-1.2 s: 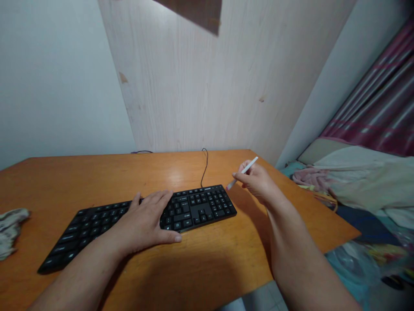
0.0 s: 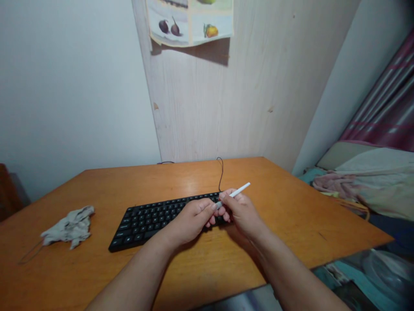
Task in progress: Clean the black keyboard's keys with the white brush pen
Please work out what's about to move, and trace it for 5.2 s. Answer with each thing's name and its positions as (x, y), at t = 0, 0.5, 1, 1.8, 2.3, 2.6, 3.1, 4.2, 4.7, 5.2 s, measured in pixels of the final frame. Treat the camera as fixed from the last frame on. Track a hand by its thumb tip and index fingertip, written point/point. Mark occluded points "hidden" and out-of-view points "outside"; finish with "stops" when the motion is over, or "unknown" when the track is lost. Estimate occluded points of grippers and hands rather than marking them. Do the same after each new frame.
white brush pen: (230, 196) (233, 198) (232, 197) (233, 198) (230, 198) (232, 197) (225, 202) (252, 190) (263, 182) (255, 185)
left hand: (219, 205)/(220, 219) (220, 206)/(216, 219) (218, 204)/(215, 218) (225, 209)/(218, 219) (218, 208)/(217, 219) (208, 217)/(210, 225) (211, 204)/(219, 219) (194, 207)/(192, 221) (200, 214)/(191, 222) (205, 225)/(194, 210)
right hand: (220, 193)/(221, 202) (226, 194)/(226, 202) (221, 200)/(221, 202) (223, 199)/(224, 205) (222, 199)/(223, 202) (222, 199)/(223, 203) (217, 202)/(218, 208) (240, 187)/(242, 191) (248, 183)/(251, 187) (245, 186)/(245, 188)

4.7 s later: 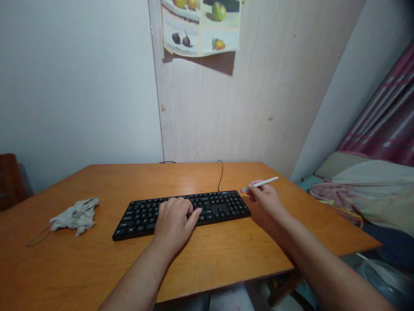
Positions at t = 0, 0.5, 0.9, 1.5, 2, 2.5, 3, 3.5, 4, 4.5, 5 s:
white brush pen: (260, 184) (253, 187) (250, 187) (252, 187) (250, 189) (257, 186) (251, 189) (254, 188) (255, 191) (254, 188) (251, 188)
left hand: (199, 210)/(191, 217) (203, 221)/(193, 207) (203, 222)/(192, 203) stops
right hand: (246, 184)/(249, 188) (243, 187)/(243, 190) (243, 189)/(241, 192) (245, 188)/(243, 191) (243, 191)/(242, 193) (250, 189)/(250, 194) (244, 190)/(242, 193) (248, 193)/(248, 197) (251, 197)/(253, 202) (246, 189)/(245, 191) (244, 190)/(242, 193)

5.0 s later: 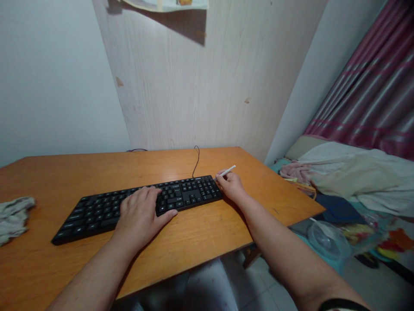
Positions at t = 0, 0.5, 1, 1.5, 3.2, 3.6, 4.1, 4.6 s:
white brush pen: (224, 173) (225, 177) (226, 178) (225, 178) hidden (224, 181) (218, 185) (199, 191)
left hand: (173, 209)/(161, 193) (173, 209)/(161, 193) (173, 209)/(161, 192) (174, 210)/(162, 193) (174, 208)/(163, 193) (174, 209)/(164, 193) (161, 203)/(151, 189) (111, 183)/(108, 182)
right hand: (217, 175)/(216, 178) (221, 182)/(223, 188) (221, 183)/(224, 187) (214, 182)/(220, 183) unknown

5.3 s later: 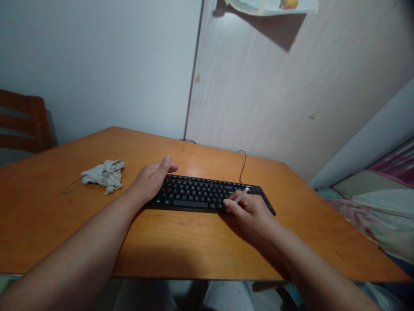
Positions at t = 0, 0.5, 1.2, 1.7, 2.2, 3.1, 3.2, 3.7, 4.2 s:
white brush pen: (237, 199) (225, 197) (216, 199) (194, 198) (193, 193) (165, 197) (162, 197) (163, 196) (175, 175)
left hand: (170, 158)/(178, 170) (172, 160)/(179, 172) (166, 154)/(178, 170) (164, 153)/(177, 169) (160, 150)/(177, 167) (153, 148)/(174, 165) (152, 148)/(174, 165) (148, 146)/(173, 164) (139, 144)/(165, 160)
right hand: (226, 202)/(230, 212) (215, 196)/(212, 207) (205, 201)/(205, 212) (182, 203)/(186, 214) (180, 200)/(178, 203) (155, 206)/(153, 214) (152, 206)/(149, 214) (150, 205)/(147, 210) (159, 179)/(164, 184)

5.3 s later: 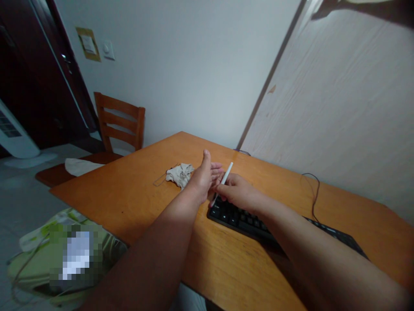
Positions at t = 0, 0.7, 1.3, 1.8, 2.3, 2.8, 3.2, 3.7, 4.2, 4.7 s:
white brush pen: (222, 183) (228, 173) (234, 171) (231, 174) (235, 175) (239, 177) (237, 184) (237, 190) (240, 197) (242, 195)
right hand: (214, 190)/(214, 194) (224, 176)/(224, 179) (226, 173)/(227, 176) (225, 177)/(226, 179) (229, 179)/(228, 181) (233, 181)/(232, 182) (229, 188)/(230, 192) (230, 196)/(229, 200) (231, 202)/(232, 210) (231, 201)/(233, 204)

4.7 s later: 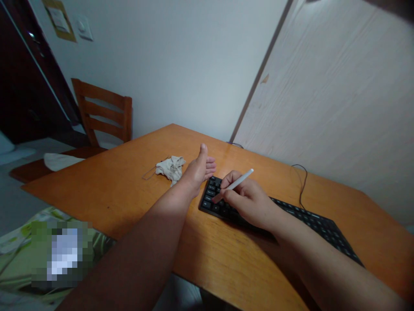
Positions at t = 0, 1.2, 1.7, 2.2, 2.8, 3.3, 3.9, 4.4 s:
white brush pen: (233, 186) (246, 200) (259, 201) (239, 185) (231, 187) (254, 196) (282, 205) (300, 198)
left hand: (202, 144)/(217, 160) (204, 145)/(217, 161) (203, 145)/(216, 161) (203, 145)/(216, 162) (204, 145)/(217, 162) (206, 145)/(217, 161) (208, 148)/(217, 162) (238, 164)/(236, 168)
right hand: (222, 193)/(224, 195) (242, 209)/(241, 210) (255, 209)/(255, 213) (228, 190)/(231, 192) (220, 193)/(222, 195) (244, 200)/(247, 203) (275, 213)/(274, 212) (290, 200)/(291, 202)

